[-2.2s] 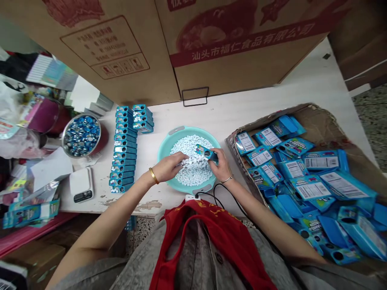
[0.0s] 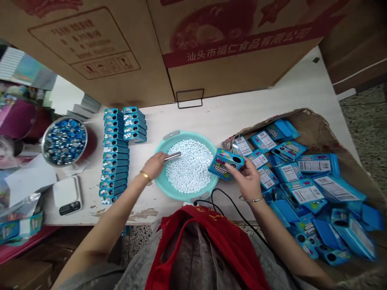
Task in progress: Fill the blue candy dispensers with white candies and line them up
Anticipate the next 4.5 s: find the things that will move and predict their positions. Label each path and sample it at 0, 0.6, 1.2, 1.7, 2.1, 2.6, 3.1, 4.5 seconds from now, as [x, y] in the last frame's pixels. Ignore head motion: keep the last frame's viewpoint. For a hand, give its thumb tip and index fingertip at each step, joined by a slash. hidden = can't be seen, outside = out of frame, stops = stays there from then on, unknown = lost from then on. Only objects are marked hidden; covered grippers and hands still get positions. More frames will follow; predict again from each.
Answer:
metal scoop: [172, 156] [192, 178] [192, 170] [181, 157] [187, 164] [191, 173] [193, 168] [192, 166]
blue candy dispenser: [226, 164] [228, 169] [201, 167] [202, 164] [209, 159] [212, 158] [200, 169] [199, 167]
left hand: [164, 159]/[168, 157] [190, 183]/[196, 177] [180, 176]/[187, 172] [170, 164]/[177, 159] [183, 169]/[188, 164] [184, 180]/[188, 172] [186, 176]/[195, 166] [181, 175]/[190, 164]
right hand: [227, 167]/[231, 160] [229, 173]/[234, 165] [207, 174]/[204, 164] [208, 172]/[206, 162] [211, 167]/[213, 158] [211, 165]/[214, 157] [200, 174]/[197, 165] [202, 172]/[199, 163]

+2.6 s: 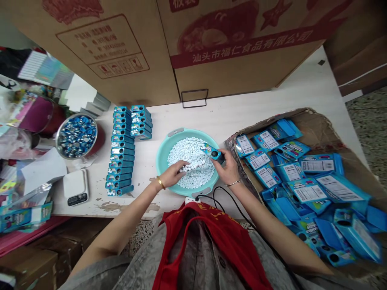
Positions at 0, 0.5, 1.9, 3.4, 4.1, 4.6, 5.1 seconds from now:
metal scoop: [193, 167] [195, 159] [194, 159] [194, 159] [195, 170] [190, 163] [194, 161]
blue candy dispenser: [213, 153] [202, 163] [202, 161] [201, 160] [207, 154] [202, 160] [196, 167]
left hand: [186, 172]/[190, 165] [188, 166]/[197, 158] [183, 166]/[193, 156] [184, 164]/[190, 159] [192, 175]/[197, 171] [180, 168]/[185, 166] [184, 171]/[189, 158]
right hand: [213, 159]/[216, 152] [202, 167]/[199, 158] [204, 166]/[201, 157] [204, 166]/[201, 157] [208, 160]/[209, 152] [204, 165]/[202, 157] [197, 171]/[196, 161]

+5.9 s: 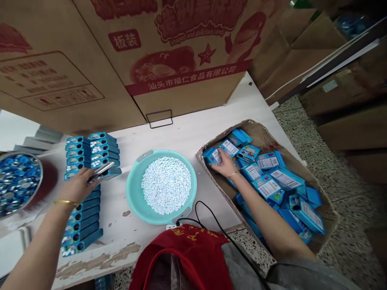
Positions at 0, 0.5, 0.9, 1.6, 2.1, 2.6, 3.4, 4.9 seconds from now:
metal scoop: [103, 169] [107, 168] [155, 207] [174, 194] [165, 194] [172, 194] [135, 195] [158, 182]
teal basin of white candies: [162, 186] [162, 186] [162, 186] [162, 186] [162, 186] [162, 186] [171, 189] [170, 187]
blue candy dispenser: [213, 156] [219, 170] [201, 193] [201, 193] [194, 186] [183, 193] [194, 177] [194, 185]
left hand: [99, 176]/[99, 174] [109, 174]/[101, 165] [148, 211]/[151, 208] [170, 200]/[177, 193] [156, 202]/[160, 193] [163, 204]/[174, 192] [149, 204]/[141, 206] [152, 189]/[156, 185]
right hand: [208, 164]/[215, 149] [232, 169]/[222, 158] [211, 189]/[203, 183] [207, 196]/[205, 190] [197, 194]/[199, 184] [187, 198]/[182, 189] [195, 186]/[201, 177] [196, 193]/[201, 182]

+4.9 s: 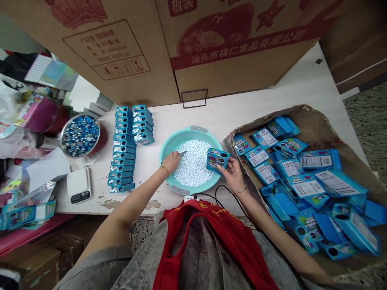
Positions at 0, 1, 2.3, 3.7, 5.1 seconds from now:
metal scoop: [182, 153] [191, 160] [192, 167] [192, 160] [207, 160]
blue candy dispenser: [218, 160] [211, 158] [214, 150] [215, 149] [214, 164]
left hand: [176, 158]/[180, 155] [180, 166]/[189, 160] [190, 172]/[197, 168] [188, 165]/[195, 162] [196, 168]/[202, 154]
right hand: [219, 167]/[225, 159] [214, 165]/[214, 156] [215, 159]/[220, 150] [216, 158]/[221, 150] [207, 168]/[205, 158]

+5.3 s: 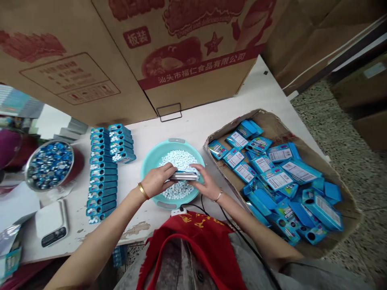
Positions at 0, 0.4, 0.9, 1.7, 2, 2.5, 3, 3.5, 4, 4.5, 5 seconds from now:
metal scoop: [184, 176] [127, 162] [123, 162] [178, 177] [182, 179] [168, 174] [178, 182] [174, 166] [180, 179] [175, 177] [179, 174]
blue candy dispenser: [187, 178] [128, 166] [123, 166] stops
blue candy dispenser: [217, 149] [216, 153] [226, 145] [211, 185] [210, 182] [196, 180] [189, 181] [191, 175] [199, 166] [192, 170] [187, 174]
left hand: [175, 181]/[177, 173] [123, 172]/[122, 165] [120, 171]/[117, 164] [172, 184]/[179, 182] [180, 187]/[185, 180] [160, 182]/[166, 174] [165, 187]/[173, 184] [162, 173]/[168, 169] [177, 187]/[184, 181] [165, 184]/[171, 177] [175, 182]/[181, 174]
right hand: [193, 178]/[193, 165] [211, 158]/[215, 152] [216, 153]/[228, 136] [227, 179]/[211, 181] [221, 179]/[211, 177] [201, 184]/[203, 174] [196, 186]/[191, 178] [198, 180]/[194, 172] [198, 175]/[202, 166] [199, 176]/[195, 168] [192, 179]/[187, 171]

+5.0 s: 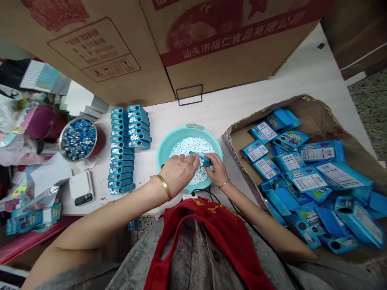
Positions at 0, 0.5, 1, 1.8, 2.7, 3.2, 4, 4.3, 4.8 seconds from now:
metal scoop: [196, 160] [187, 149] [194, 168] [195, 156] [195, 169] [193, 161] [193, 154] [139, 150] [134, 151]
blue candy dispenser: [203, 160] [206, 153] [213, 149] [203, 159] [208, 152] [200, 161] [194, 159] [144, 155] [136, 153]
blue candy dispenser: [256, 151] [256, 151] [256, 151] [256, 151] [256, 151] [256, 151] [256, 151] [253, 152] [266, 143]
left hand: [191, 167]/[198, 159] [177, 153]/[183, 152] [190, 174]/[195, 168] [187, 162]/[193, 157] [189, 175]/[194, 168] [180, 166]/[188, 165] [187, 164]/[188, 157] [140, 161]/[138, 155] [134, 155]/[128, 149]
right hand: [207, 166]/[202, 157] [212, 160]/[210, 151] [213, 157]/[217, 149] [208, 165]/[204, 156] [209, 159]/[212, 150] [208, 167]/[202, 158] [234, 155]/[238, 143] [243, 158]/[258, 147] [276, 143]/[262, 136]

